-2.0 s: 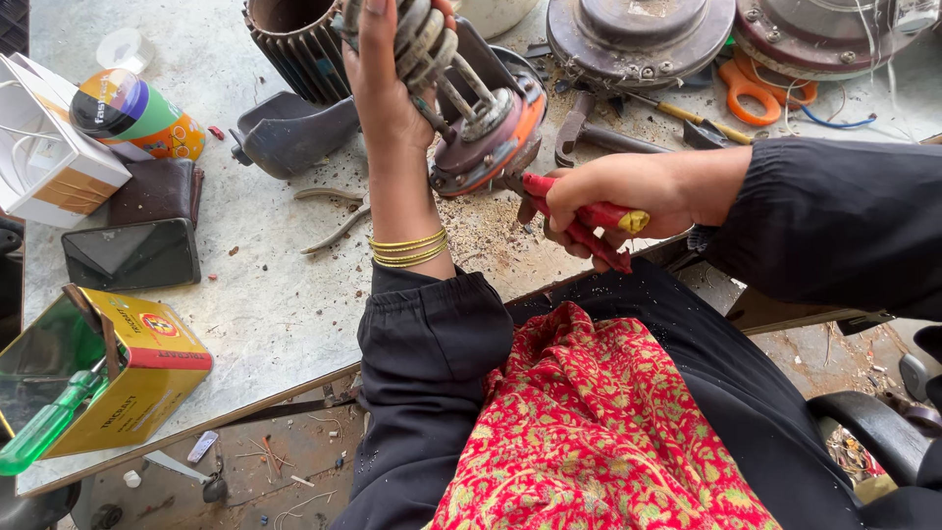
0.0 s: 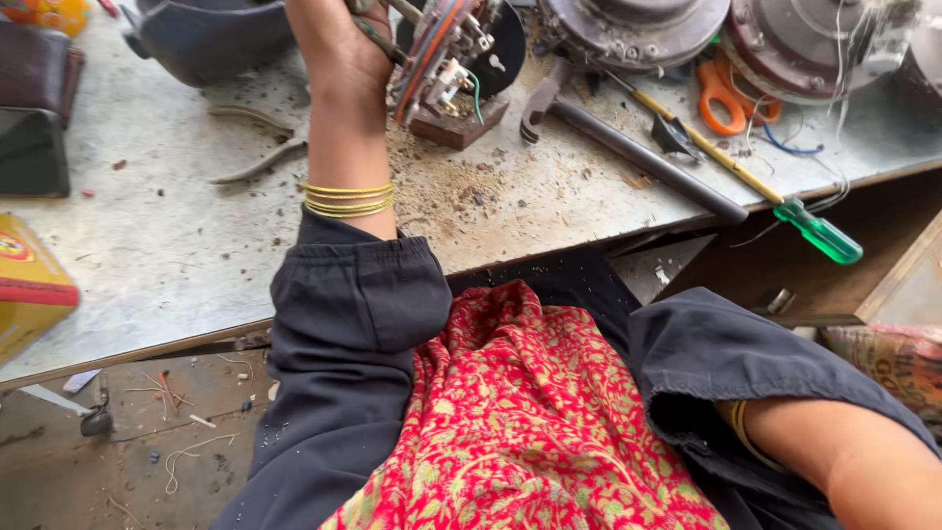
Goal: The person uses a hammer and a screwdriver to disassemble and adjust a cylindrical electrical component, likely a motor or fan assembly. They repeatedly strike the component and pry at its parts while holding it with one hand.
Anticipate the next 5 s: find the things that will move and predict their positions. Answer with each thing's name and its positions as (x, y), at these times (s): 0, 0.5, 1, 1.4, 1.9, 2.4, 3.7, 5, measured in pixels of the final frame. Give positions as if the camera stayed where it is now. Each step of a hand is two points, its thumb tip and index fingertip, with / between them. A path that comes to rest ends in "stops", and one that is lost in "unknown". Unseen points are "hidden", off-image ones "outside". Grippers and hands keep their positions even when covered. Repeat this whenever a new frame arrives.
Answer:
coiled heating element with round orange-rimmed flange: hidden hidden (430, 49) (429, 39) (419, 36) (411, 30) (420, 24) (411, 30)
red-handled pliers: hidden (838, 513) (738, 129) (770, 155) stops
metal claw hammer: (618, 147) (618, 147) (618, 147) (618, 147) (593, 150) (609, 160) (823, 138) (638, 148)
right hand: (746, 311)/(775, 258) (726, 320)/(745, 285) (753, 148)/(765, 125) (669, 157)/(681, 129) (653, 204)/(671, 176) (662, 234)/(654, 212) (664, 232)/(740, 164) (673, 185)/(652, 145)

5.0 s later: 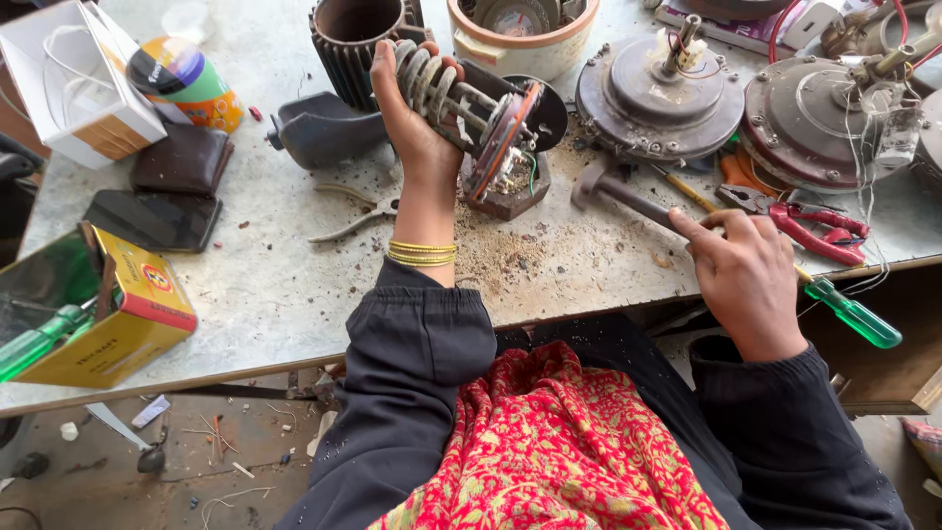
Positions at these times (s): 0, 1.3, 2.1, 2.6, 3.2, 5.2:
coiled heating element with round orange-rimmed flange: (471, 118) (511, 125) (510, 133) (508, 113) (511, 136) (495, 150)
metal claw hammer: (651, 209) (632, 218) (675, 191) (572, 197) (649, 195) (646, 243)
left hand: (374, 49)/(405, 42) (542, 85)/(537, 45) (513, 70)/(539, 54) (514, 65)/(536, 44) (509, 73)/(532, 61) (474, 82)/(470, 102)
right hand: (693, 245)/(673, 211) (642, 267)/(650, 223) (644, 263)/(640, 234) (595, 237)/(588, 193) (644, 240)/(652, 185) (696, 239)/(698, 228)

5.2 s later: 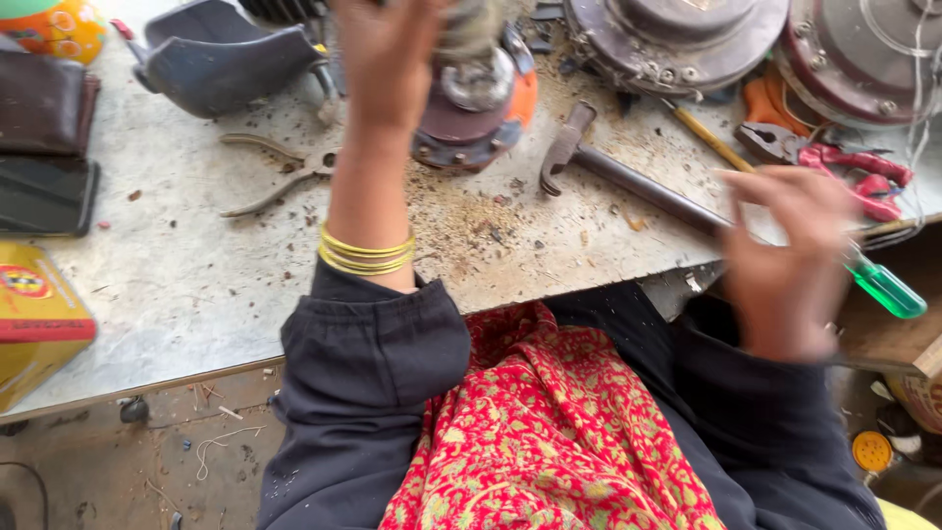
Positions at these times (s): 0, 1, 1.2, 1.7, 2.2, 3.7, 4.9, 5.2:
coiled heating element with round orange-rimmed flange: (468, 77) (503, 75) (502, 72) (497, 63) (497, 62) (497, 65) (497, 61) (501, 52)
long screwdriver with yellow shaft and green handle: (765, 188) (670, 237) (659, 244) (651, 237) (651, 238) (619, 252) (612, 253) (558, 238)
left hand: outside/(432, 3) outside outside outside outside outside outside outside
right hand: (725, 199)/(729, 186) (754, 348)/(750, 292) (738, 352)/(730, 296) (735, 349)/(720, 294) (735, 351)/(722, 293) (692, 345)/(659, 304) (661, 362)/(668, 294) (599, 346)/(603, 292)

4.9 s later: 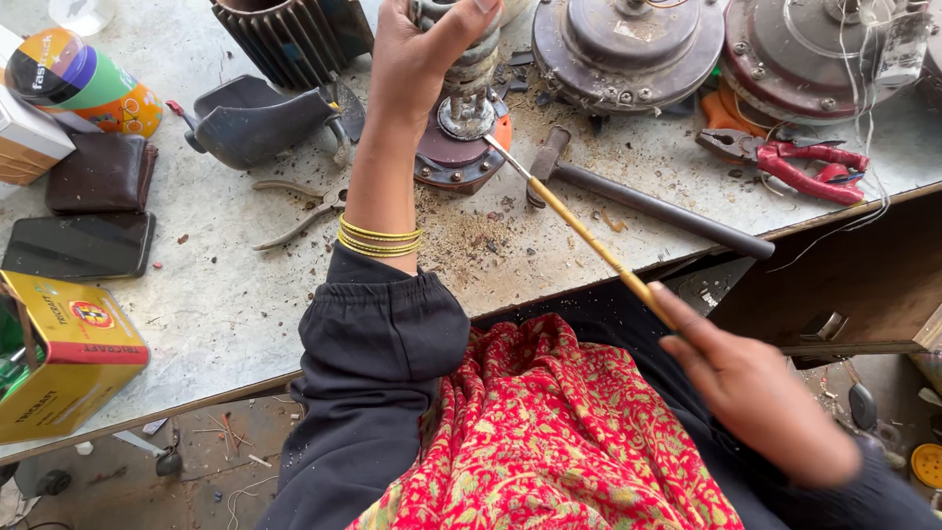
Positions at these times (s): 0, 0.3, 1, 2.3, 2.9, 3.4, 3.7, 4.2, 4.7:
coiled heating element with round orange-rimmed flange: (465, 96) (466, 88) (469, 92) (459, 72) (439, 84) (474, 97) (471, 99) (466, 87) (468, 85)
long screwdriver with yellow shaft and green handle: (601, 250) (552, 245) (618, 239) (569, 230) (592, 224) (622, 238) (640, 224) (592, 221) (577, 240)
left hand: (482, 8)/(484, 6) outside (490, 24)/outside outside outside (498, 24)/outside (503, 31)/outside (484, 13)/outside (486, 4)/outside
right hand: (661, 347)/(659, 282) (605, 341)/(601, 289) (698, 343)/(684, 273) (621, 336)/(614, 291) (656, 327)/(652, 277) (696, 336)/(684, 278) (730, 325)/(708, 263) (651, 331)/(644, 281) (624, 335)/(611, 287)

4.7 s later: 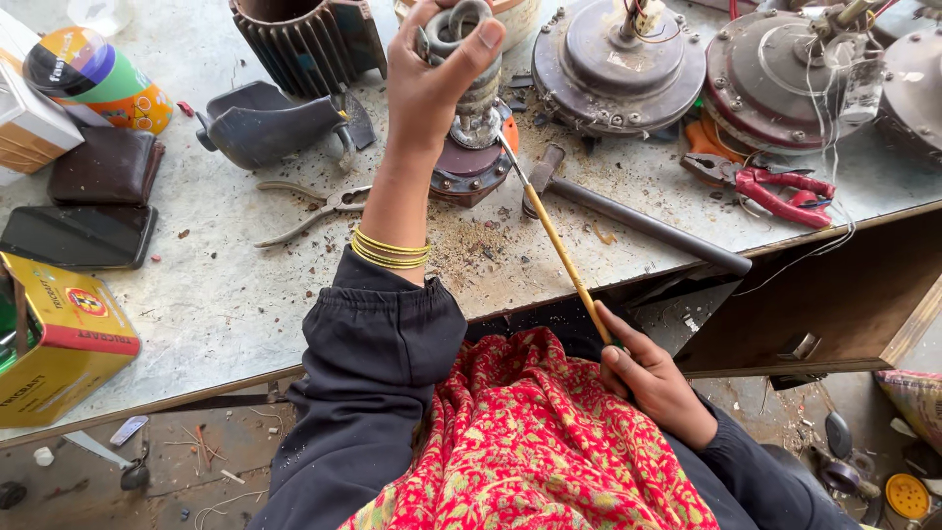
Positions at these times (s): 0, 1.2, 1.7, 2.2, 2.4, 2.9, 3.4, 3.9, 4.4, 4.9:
coiled heating element with round orange-rimmed flange: (471, 106) (481, 117) (474, 106) (477, 109) (480, 107) (481, 109) (481, 106) (432, 92) (457, 104) (487, 110)
long screwdriver with yellow shaft and green handle: (567, 259) (629, 239) (577, 260) (623, 255) (625, 255) (608, 250) (567, 266) (514, 280) (581, 264) (619, 262)
left hand: (491, 34)/(483, 16) (523, 77)/(518, 36) (487, 40)/(492, 18) (498, 44)/(497, 18) (501, 44)/(499, 15) (496, 40)/(497, 21) (494, 35)/(488, 9) outside (421, 13)/(437, 13) (499, 40)/(501, 15)
right hand: (609, 353)/(598, 306) (691, 331)/(675, 269) (636, 354)/(609, 313) (702, 362)/(689, 299) (691, 354)/(677, 284) (670, 357)/(662, 286) (603, 367)/(603, 316) (557, 375)/(563, 327) (632, 366)/(631, 306) (689, 371)/(682, 298)

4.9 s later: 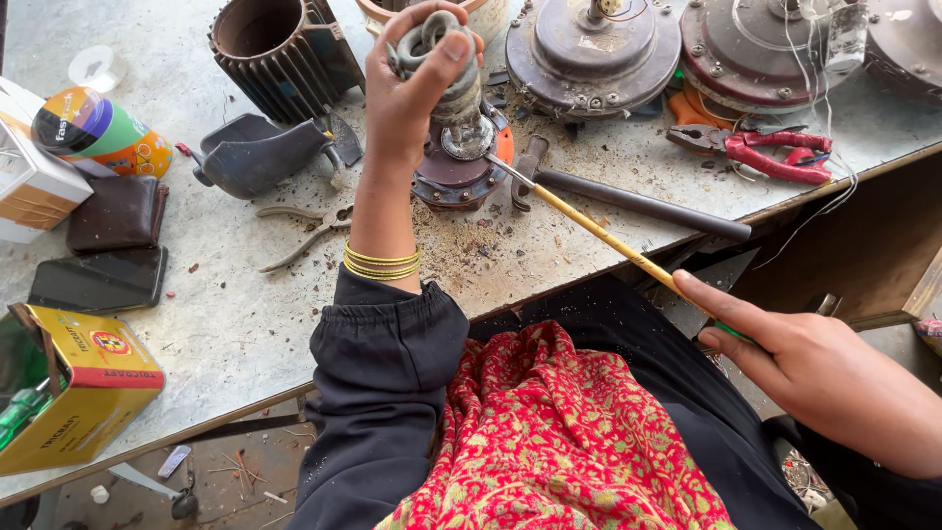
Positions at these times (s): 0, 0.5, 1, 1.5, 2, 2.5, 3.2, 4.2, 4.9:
coiled heating element with round orange-rimmed flange: (458, 115) (451, 106) (424, 121) (451, 118) (458, 110) (446, 102) (448, 109) (455, 103) (451, 99)
long screwdriver with yellow shaft and green handle: (615, 244) (570, 249) (531, 264) (589, 260) (612, 245) (553, 251) (589, 251) (557, 254) (557, 248)
left hand: (457, 45)/(458, 20) (447, 30)/(450, 16) (352, 33)/(376, 21) (444, 52)/(455, 29) (459, 34)/(460, 16) (428, 19)/(427, 5) (438, 36)/(444, 15) (460, 31)/(452, 7) (451, 25)/(443, 1)
right hand: (699, 345)/(683, 273) (623, 354)/(622, 289) (595, 357)/(590, 299) (654, 355)/(648, 291) (683, 335)/(672, 269) (583, 344)/(579, 291) (649, 345)/(639, 277) (599, 348)/(596, 294) (600, 347)/(597, 295)

